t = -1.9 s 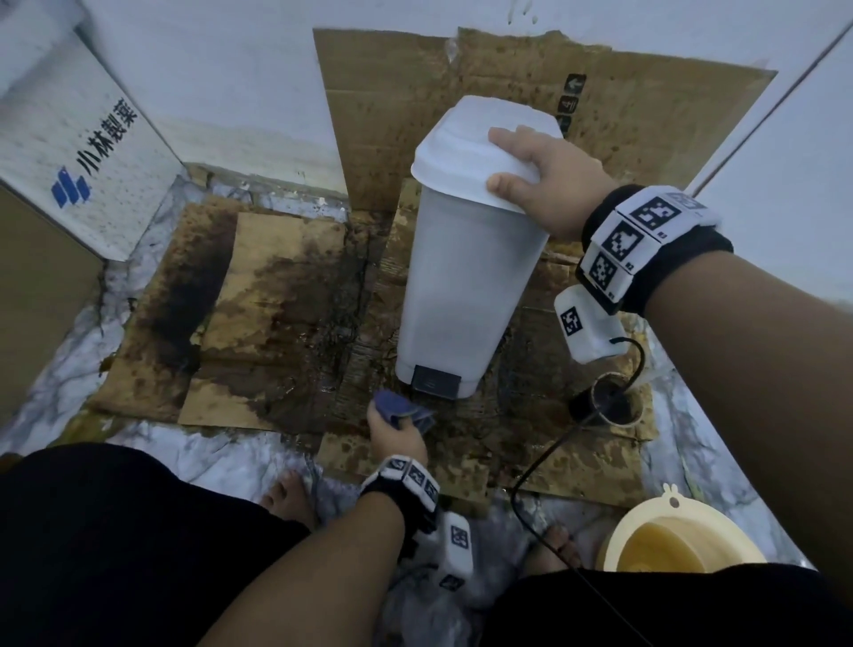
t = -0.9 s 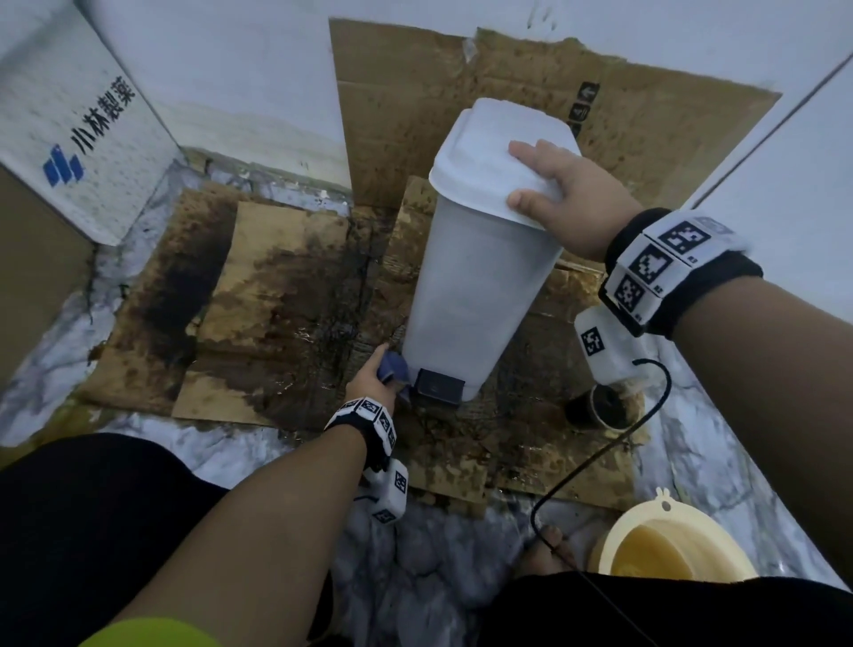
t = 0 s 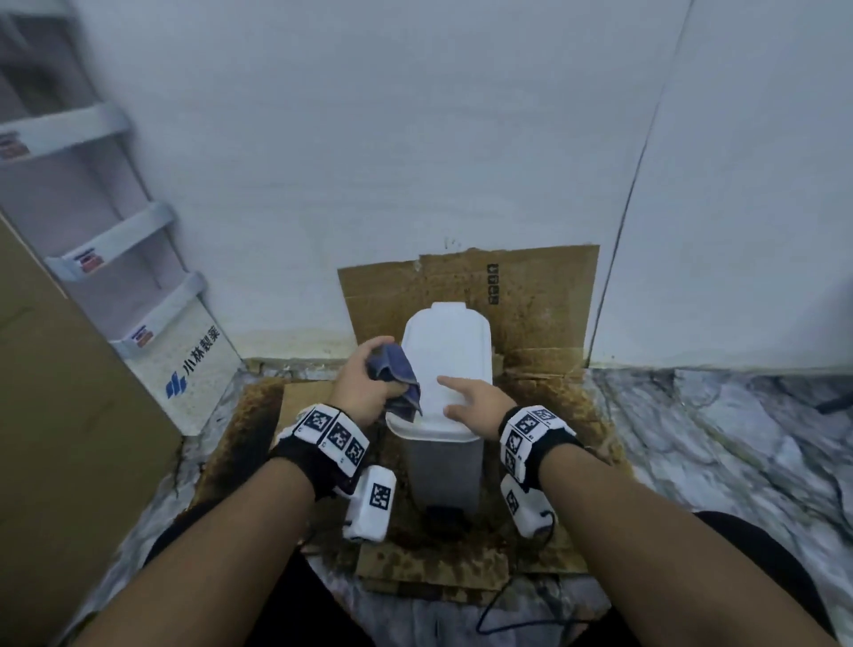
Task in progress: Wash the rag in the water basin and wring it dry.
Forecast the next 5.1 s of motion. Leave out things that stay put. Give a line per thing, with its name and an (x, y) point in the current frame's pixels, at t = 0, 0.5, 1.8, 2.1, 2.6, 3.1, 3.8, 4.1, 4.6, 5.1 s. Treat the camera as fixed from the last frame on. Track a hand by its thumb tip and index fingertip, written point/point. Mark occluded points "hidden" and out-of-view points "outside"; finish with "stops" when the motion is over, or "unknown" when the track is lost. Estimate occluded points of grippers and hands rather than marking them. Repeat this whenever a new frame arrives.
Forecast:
blue rag: (395, 375) (605, 395) outside outside outside outside (738, 637) (735, 645) (727, 624) (731, 646)
left hand: (409, 383)/(396, 339) (594, 405)/(602, 357) outside/(699, 627) outside/(700, 640) outside (738, 627)/(735, 639) (726, 594)/(713, 634) (735, 602)/(717, 639) (715, 607)/(709, 625) (731, 606)/outside
right hand: (444, 407)/(439, 377) (613, 394)/(610, 369) outside/(735, 634) outside/(715, 641) outside (739, 646)/(731, 638) (740, 606)/(722, 626) (744, 612)/(729, 641) (756, 596)/(730, 591) (759, 602)/(735, 644)

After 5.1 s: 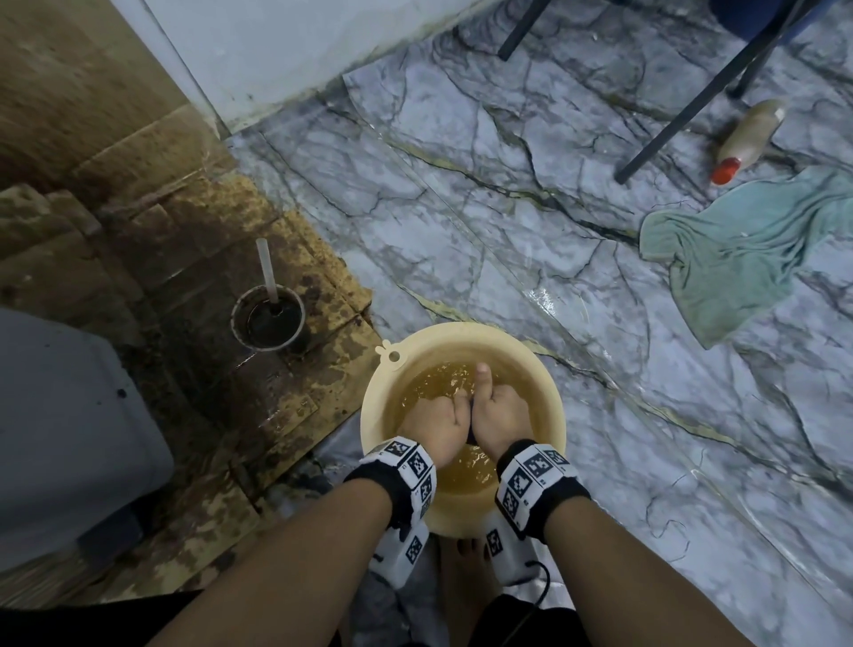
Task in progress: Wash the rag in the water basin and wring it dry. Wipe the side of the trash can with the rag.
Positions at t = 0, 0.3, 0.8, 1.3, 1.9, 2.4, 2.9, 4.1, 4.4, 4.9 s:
white pedal trash can: (67, 434) (67, 434) (67, 434) (67, 434) (67, 434) (67, 434) outside outside outside outside
blue rag: (471, 424) (476, 427) (486, 427) (476, 423) (424, 411) (57, 474) outside outside outside outside
left hand: (461, 385)/(459, 430) (469, 386)/(458, 427) (476, 389)/(457, 430) (476, 404)/(451, 378) (378, 373)/(354, 322) outside outside outside outside outside
right hand: (483, 362)/(474, 417) (485, 365)/(468, 411) (496, 368)/(477, 419) (484, 443)/(465, 397) (430, 372)/(419, 355) (1, 420)/(9, 396) outside outside outside outside

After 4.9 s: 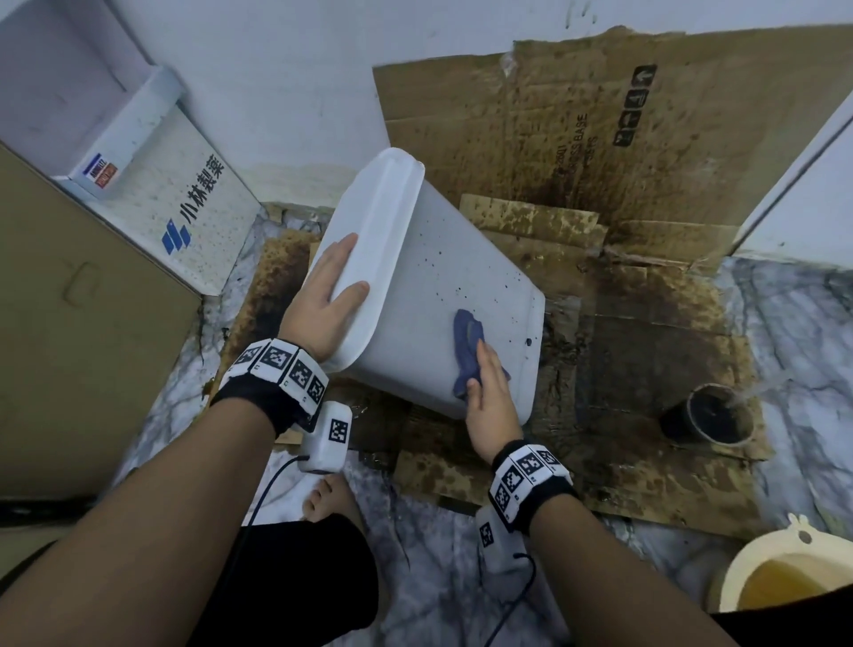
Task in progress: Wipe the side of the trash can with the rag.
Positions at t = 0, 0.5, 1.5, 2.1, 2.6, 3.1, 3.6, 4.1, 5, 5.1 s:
white pedal trash can: (426, 293) (426, 292) (419, 283) (422, 293) (416, 293) (417, 301) (413, 290) (406, 301) stops
blue rag: (468, 350) (517, 369) (423, 238) (484, 298) (526, 311) (555, 344) (405, 214) (406, 206) (527, 279) (536, 297)
left hand: (360, 281)/(352, 235) (353, 282)/(344, 237) (369, 281)/(359, 232) (348, 281)/(341, 237) (340, 281)/(337, 237) (341, 283)/(333, 240) (340, 282)/(335, 237) (330, 289)/(325, 246) stops
right hand: (472, 378)/(481, 341) (518, 389)/(528, 366) (413, 265)/(428, 227) (485, 322)/(495, 293) (525, 326)/(535, 308) (557, 345)/(559, 342) (400, 237)/(408, 203) (413, 228)/(416, 197) (531, 290)/(532, 283) (541, 301)/(546, 300)

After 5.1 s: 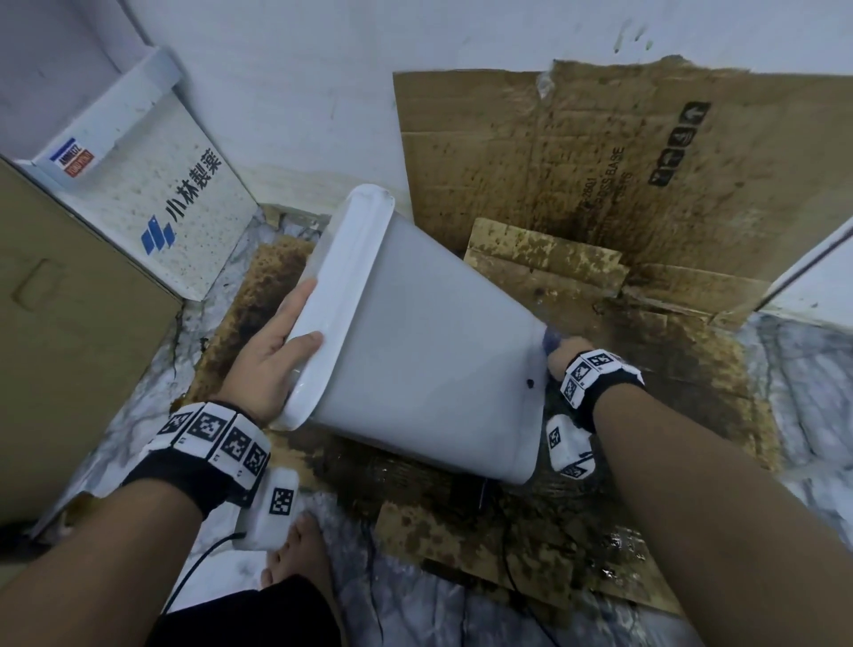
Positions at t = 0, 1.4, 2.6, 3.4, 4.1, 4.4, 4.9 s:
white pedal trash can: (413, 344) (418, 345) (530, 367) (563, 381) stops
blue rag: (550, 341) (432, 176) (670, 496) (590, 395) (588, 194) (545, 255) (517, 422)
left hand: (318, 333)/(316, 282) (374, 320)/(381, 271) (646, 394)/(626, 321) (508, 462)/(510, 362) (497, 466)/(487, 346) (496, 468)/(485, 351) (493, 476)/(489, 375)
right hand: (555, 348)/(560, 345) (434, 183)/(434, 177) (663, 531)/(656, 445) (602, 452)/(593, 374) (608, 227)/(588, 176) (574, 290)/(525, 241) (540, 464)/(486, 423)

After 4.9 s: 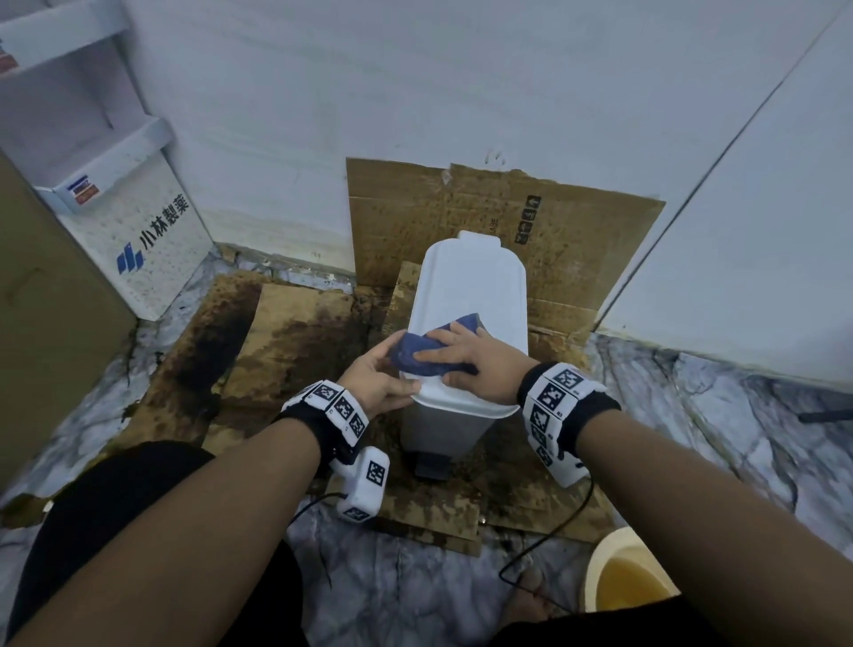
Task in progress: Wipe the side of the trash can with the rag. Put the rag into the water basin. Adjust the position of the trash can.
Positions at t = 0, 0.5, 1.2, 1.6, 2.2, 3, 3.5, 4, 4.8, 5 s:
blue rag: (431, 351) (456, 374) (500, 380) (534, 384) hidden hidden outside stops
left hand: (418, 389)/(415, 334) (415, 398)/(420, 341) (419, 391)/(419, 341) (413, 352)/(410, 305) unknown
right hand: (443, 372)/(414, 354) (477, 401)/(448, 389) (508, 412)/(499, 382) (534, 404)/(531, 367) unknown

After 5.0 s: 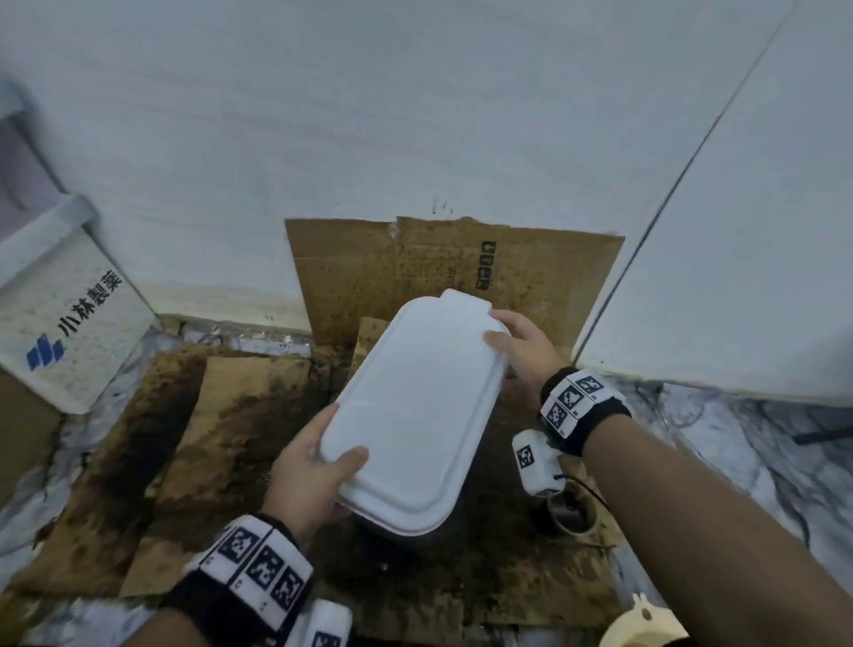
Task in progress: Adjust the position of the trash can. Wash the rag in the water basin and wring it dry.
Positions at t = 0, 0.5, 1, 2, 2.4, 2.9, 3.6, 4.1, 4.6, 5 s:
white pedal trash can: (416, 416) (434, 449) (434, 450) (426, 440) (440, 488) stops
left hand: (365, 451)/(352, 405) (342, 403)/(343, 362) (358, 456)/(352, 388) (351, 428)/(342, 381) (527, 481)/(531, 422) outside outside outside outside outside
right hand: (486, 332)/(488, 314) (528, 464)/(585, 412) (544, 451)/(573, 425) (538, 462)/(561, 419) (644, 550)/(678, 483) outside outside outside outside outside

